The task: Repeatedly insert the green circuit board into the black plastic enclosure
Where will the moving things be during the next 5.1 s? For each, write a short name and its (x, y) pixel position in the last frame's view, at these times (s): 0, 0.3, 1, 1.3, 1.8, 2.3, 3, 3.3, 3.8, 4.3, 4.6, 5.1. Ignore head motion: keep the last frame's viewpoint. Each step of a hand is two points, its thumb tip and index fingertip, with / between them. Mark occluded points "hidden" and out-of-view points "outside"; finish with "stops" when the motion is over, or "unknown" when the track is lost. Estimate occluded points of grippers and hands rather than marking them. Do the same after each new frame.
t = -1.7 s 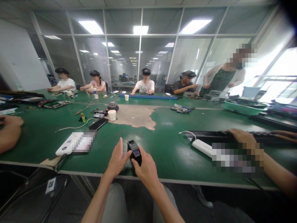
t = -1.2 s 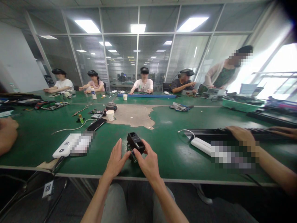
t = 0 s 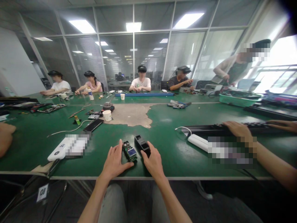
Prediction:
black plastic enclosure: (142, 145) (139, 143) (128, 151) (130, 150) (132, 150) (141, 141) (142, 144) (141, 144) (138, 141) (129, 147) (130, 150) (132, 151)
left hand: (132, 163)/(122, 140) (126, 154)/(115, 139) (117, 148)/(116, 139) (114, 149)/(120, 145) (119, 148)/(118, 140) (133, 164)/(119, 140) (140, 161)/(123, 137) (138, 160)/(123, 138) (122, 146)/(113, 138) (113, 145)/(109, 139) (114, 145)/(109, 139) (117, 146)/(113, 139)
right hand: (144, 151)/(148, 142) (143, 148)/(146, 141) (131, 157)/(133, 146) (131, 157)/(135, 145) (134, 154)/(137, 146) (144, 146)/(146, 141) (144, 148)/(150, 139) (144, 149)/(146, 141) (142, 147)/(144, 141) (131, 153)/(136, 143) (132, 155)/(136, 146) (132, 156)/(138, 145)

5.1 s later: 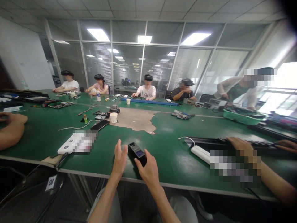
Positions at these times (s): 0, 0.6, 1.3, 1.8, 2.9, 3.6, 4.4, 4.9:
black plastic enclosure: (137, 153) (143, 139) (147, 148) (149, 145) (138, 153) (138, 149) (146, 149) (147, 143)
left hand: (125, 146)/(120, 140) (140, 160)/(124, 140) (142, 164)/(127, 141) (129, 148)/(122, 137) (126, 150)/(119, 141) (132, 154)/(124, 142) (137, 161)/(127, 142) (130, 152)/(123, 141)
right hand: (138, 158)/(144, 149) (147, 146)/(150, 139) (150, 154)/(154, 144) (154, 149)/(156, 145) (141, 159)/(143, 149) (139, 155)/(143, 147) (147, 154)/(154, 145) (150, 149)/(152, 144)

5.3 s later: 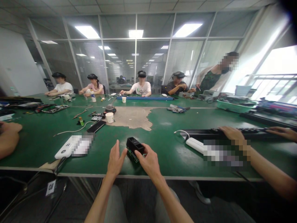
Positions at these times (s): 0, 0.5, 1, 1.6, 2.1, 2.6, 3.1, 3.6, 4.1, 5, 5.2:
black plastic enclosure: (135, 146) (134, 153) (134, 150) (142, 144) (143, 143) (133, 147) (135, 153) (135, 146) (141, 144) (137, 147) (135, 148)
right hand: (138, 151)/(140, 144) (137, 160)/(139, 150) (136, 156)/(139, 147) (144, 147)/(147, 140) (144, 146)/(147, 140) (136, 153)/(138, 143) (137, 161)/(140, 148) (137, 152)/(140, 143) (144, 149)/(145, 141) (141, 152)/(143, 144) (139, 154)/(141, 146)

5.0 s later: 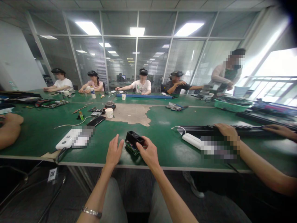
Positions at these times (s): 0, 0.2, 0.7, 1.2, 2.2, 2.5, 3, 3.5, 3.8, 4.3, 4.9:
black plastic enclosure: (135, 139) (133, 140) (133, 148) (129, 150) (141, 142) (141, 143) (128, 146) (125, 151) (125, 151) (130, 142) (142, 145)
green circuit board: (132, 149) (132, 149) hidden hidden (130, 150) (128, 150) (124, 156) (124, 155) (125, 154) (125, 153) (127, 151)
left hand: (122, 142)/(119, 134) (123, 142)/(119, 134) (124, 142)/(121, 135) (122, 141)/(121, 135) (136, 162)/(122, 135) (134, 160)/(120, 135) (129, 170)/(113, 139) (128, 169)/(115, 140) (126, 164)/(116, 140) (131, 169)/(116, 139) (133, 166)/(117, 139)
right hand: (139, 143)/(141, 136) (137, 145)/(139, 138) (134, 153)/(138, 143) (129, 157)/(133, 146) (142, 147)/(147, 140) (142, 147)/(146, 141) (128, 152)/(134, 143) (126, 158)/(130, 148) (124, 158)/(130, 150) (130, 148)/(136, 140) (143, 150)/(148, 143)

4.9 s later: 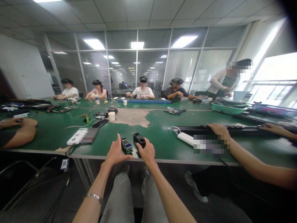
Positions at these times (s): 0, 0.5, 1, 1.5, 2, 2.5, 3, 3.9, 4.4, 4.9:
black plastic enclosure: (139, 140) (139, 142) (136, 140) (128, 141) (127, 144) (127, 143) (138, 139) (140, 142) (129, 141) (128, 146)
left hand: (131, 157)/(119, 134) (131, 157)/(119, 135) (130, 155)/(119, 134) (128, 153)/(119, 134) (128, 158)/(120, 135) (127, 155)/(119, 135) (131, 156)/(120, 135) (132, 157)/(122, 135) (129, 158)/(120, 135) (119, 147)/(117, 133)
right hand: (140, 144)/(145, 139) (138, 146)/(146, 137) (137, 143)/(141, 138) (127, 146)/(132, 139) (127, 148)/(131, 142) (126, 146)/(132, 139) (137, 143)/(143, 136) (140, 146)/(145, 140) (129, 146)/(131, 139) (126, 152)/(133, 142)

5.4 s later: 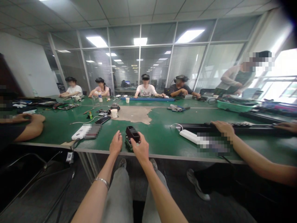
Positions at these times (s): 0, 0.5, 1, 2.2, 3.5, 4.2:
black plastic enclosure: (133, 134) (141, 138) (141, 137) (130, 142) (142, 139) (131, 136)
right hand: (134, 140)/(139, 132) (142, 142)/(145, 136) (142, 139)/(145, 134) (130, 147)/(135, 139) (142, 143)/(147, 136) (131, 140)/(136, 133)

